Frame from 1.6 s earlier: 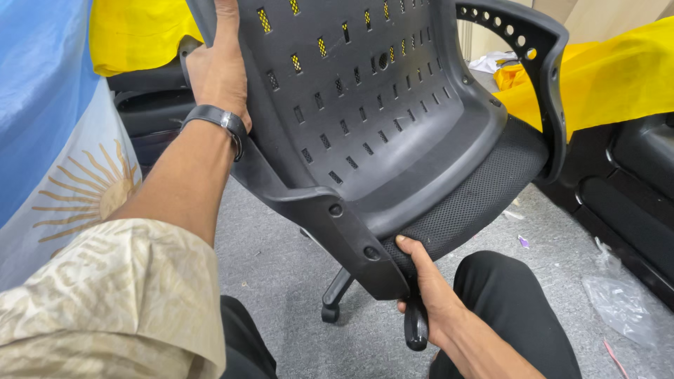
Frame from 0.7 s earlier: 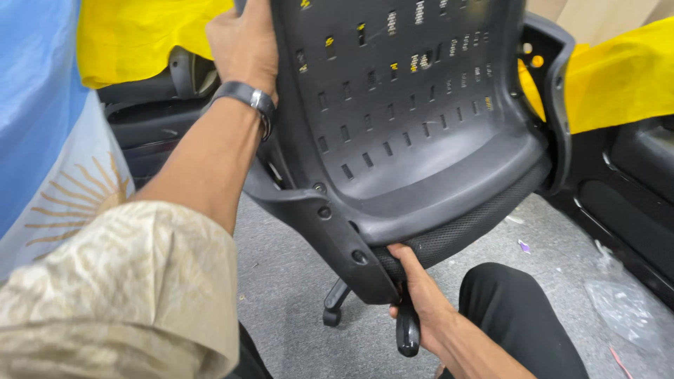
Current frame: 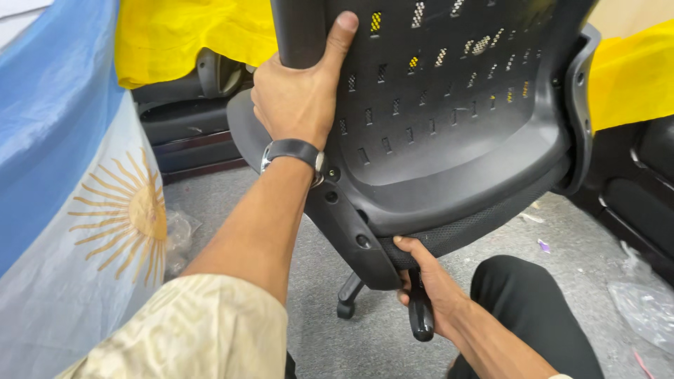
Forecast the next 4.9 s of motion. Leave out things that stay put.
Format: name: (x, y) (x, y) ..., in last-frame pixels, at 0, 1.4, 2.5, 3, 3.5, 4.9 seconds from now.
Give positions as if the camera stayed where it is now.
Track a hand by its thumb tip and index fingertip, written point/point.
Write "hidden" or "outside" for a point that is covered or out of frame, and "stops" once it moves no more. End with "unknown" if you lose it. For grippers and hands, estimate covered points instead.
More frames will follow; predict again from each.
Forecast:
long black-handled flathead screwdriver: (417, 293) (412, 294) (420, 312) (491, 335) (491, 239) (471, 268)
left hand: (352, 24)/(321, 60) (324, 43)/(303, 64) (329, 43)/(303, 67) (328, 43)/(305, 67) (336, 34)/(313, 71) (331, 35)/(317, 67)
right hand: (399, 239)/(389, 271) (403, 233)/(393, 270) (417, 239)/(388, 266) (449, 279)/(453, 311) (463, 189)/(472, 216) (457, 206)/(456, 230)

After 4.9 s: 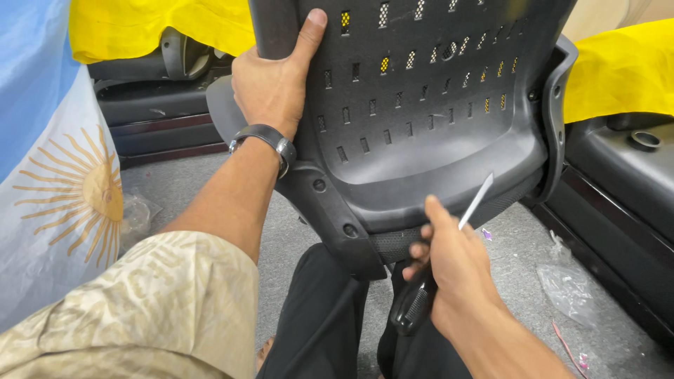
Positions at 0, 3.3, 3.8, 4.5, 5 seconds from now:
black office chair: (416, 145) (417, 146) (420, 142) (438, 97) (416, 153)
long black-handled flathead screwdriver: (440, 258) hidden hidden (399, 125) (475, 255)
left hand: (322, 18)/(304, 51) (257, 178)/(296, 164) (335, 161)/(291, 178) (317, 153)/(290, 175) (312, 148)/(289, 172)

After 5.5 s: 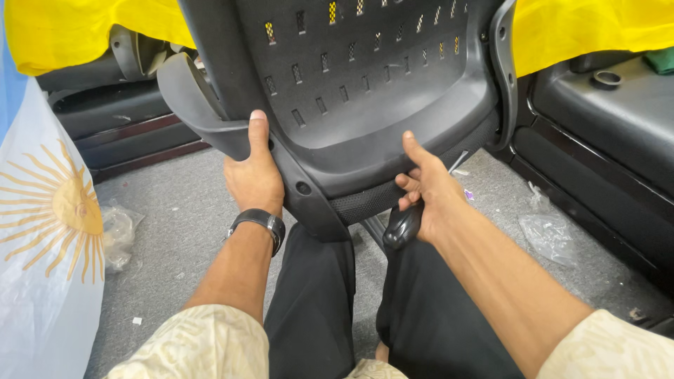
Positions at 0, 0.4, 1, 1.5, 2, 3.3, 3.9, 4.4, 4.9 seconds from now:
black office chair: (369, 111) (370, 109) (366, 109) (365, 105) (366, 107) (383, 113) (369, 115) (361, 121) (368, 123)
long black-handled flathead screwdriver: (423, 198) (411, 207) (414, 220) (438, 185) (448, 195) (448, 210) (444, 208) (433, 214) (436, 207)
left hand: (259, 113)/(255, 133) (252, 110)/(248, 121) (235, 104)/(256, 122) (229, 102)/(248, 118) (227, 101)/(244, 122) (218, 93)/(239, 99) (223, 84)/(238, 126) (212, 79)/(229, 128) (218, 93)/(242, 147)
right hand: (406, 131)/(405, 173) (395, 141)/(398, 177) (410, 147)/(396, 186) (433, 116)/(429, 149) (436, 133)/(436, 167) (431, 154)/(427, 184) (429, 151)/(433, 180) (420, 162)/(421, 187) (422, 157)/(429, 178)

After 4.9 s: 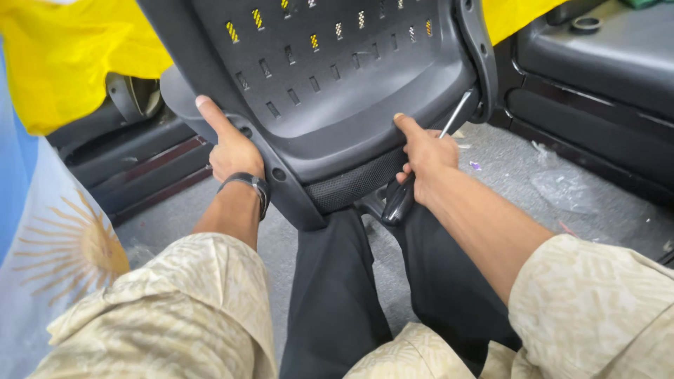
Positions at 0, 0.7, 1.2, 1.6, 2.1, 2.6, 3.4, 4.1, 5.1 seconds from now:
black office chair: (342, 97) (343, 85) (348, 83) (352, 83) (351, 78) (348, 82) (350, 66) (342, 84) (329, 92)
long black-handled flathead screwdriver: (423, 161) (384, 193) (384, 181) (394, 177) (371, 210) (373, 213) (381, 210) (503, 246) outside
left hand: (201, 97)/(235, 149) (209, 104)/(243, 151) (215, 100)/(252, 142) (222, 98)/(251, 145) (223, 95)/(262, 141) (233, 114)/(259, 139) (296, 140)/(268, 151) (287, 143)/(274, 145) (270, 157)/(254, 156)
right hand: (398, 117)/(412, 137) (351, 146)/(364, 164) (359, 130)/(366, 166) (364, 127)/(376, 167) (332, 159)/(380, 185) (316, 182)/(382, 172) (332, 178)/(389, 167) (475, 211)/(473, 207) outside

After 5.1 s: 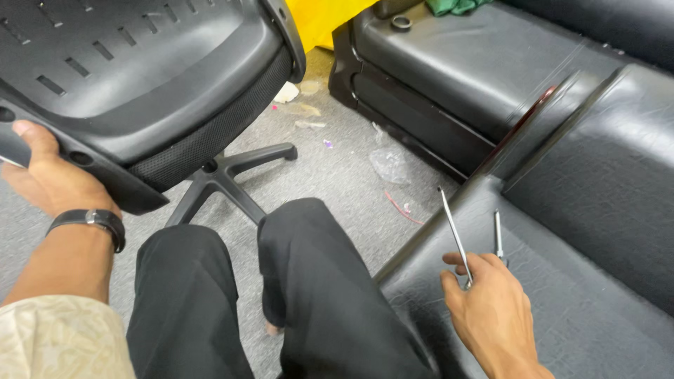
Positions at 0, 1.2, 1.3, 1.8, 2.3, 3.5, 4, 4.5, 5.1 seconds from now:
black office chair: (126, 58) (132, 47) (128, 46) (107, 52) (140, 44) (122, 40) (119, 38) (130, 46) (111, 62)
long black-handled flathead screwdriver: (474, 290) (475, 300) (467, 286) (225, 198) (141, 143) (134, 133) (139, 128) (150, 133) (122, 142)
small metal screw: hidden hidden hidden (179, 167) (67, 109) (62, 103) (75, 105) hidden hidden
left hand: (20, 128)/(9, 124) (18, 103)/(32, 103) (16, 101)/(29, 102) (22, 94)/(35, 104) (41, 94)/(59, 114) (38, 99)/(88, 122) (45, 96)/(84, 124) (43, 100)/(54, 112) (5, 103)/(37, 124)
right hand: (449, 274)/(450, 261) (448, 269)/(455, 267) (440, 253)/(447, 252) (180, 148)/(197, 172) (80, 114)/(81, 116) (78, 114)/(82, 114) (88, 111)/(98, 111) (98, 115)/(118, 119) (69, 126)/(98, 128)

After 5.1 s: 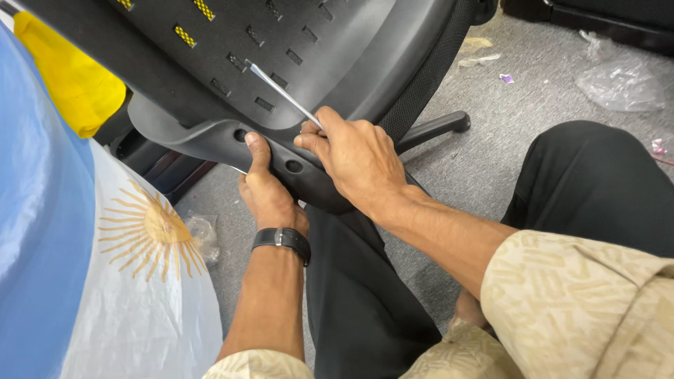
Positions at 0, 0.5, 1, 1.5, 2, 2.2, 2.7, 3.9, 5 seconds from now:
black office chair: (305, 63) (302, 60) (304, 53) (303, 46) (311, 40) (314, 34) (308, 40) (298, 38) (293, 38)
long black-handled flathead screwdriver: (337, 142) (337, 124) (299, 126) (288, 112) (289, 124) (287, 117) (282, 108) (279, 107) (290, 99)
small metal screw: hidden (293, 131) (249, 133) (247, 130) (246, 135) (246, 135) hidden hidden (244, 130)
left hand: (250, 133)/(266, 144) (254, 133)/(275, 140) (265, 134)/(277, 141) (265, 132)/(271, 143) (268, 132)/(272, 141) (268, 134)/(270, 145) (267, 136)/(271, 141) (263, 134)/(260, 134) (262, 133)/(251, 140)
right hand: (298, 139)/(315, 134) (290, 119)/(302, 125) (259, 136)/(258, 130) (257, 130)/(258, 126) (249, 135)/(252, 133) (246, 134)/(259, 120) (243, 138)/(255, 119) (244, 135)/(250, 120) (245, 130)/(258, 125)

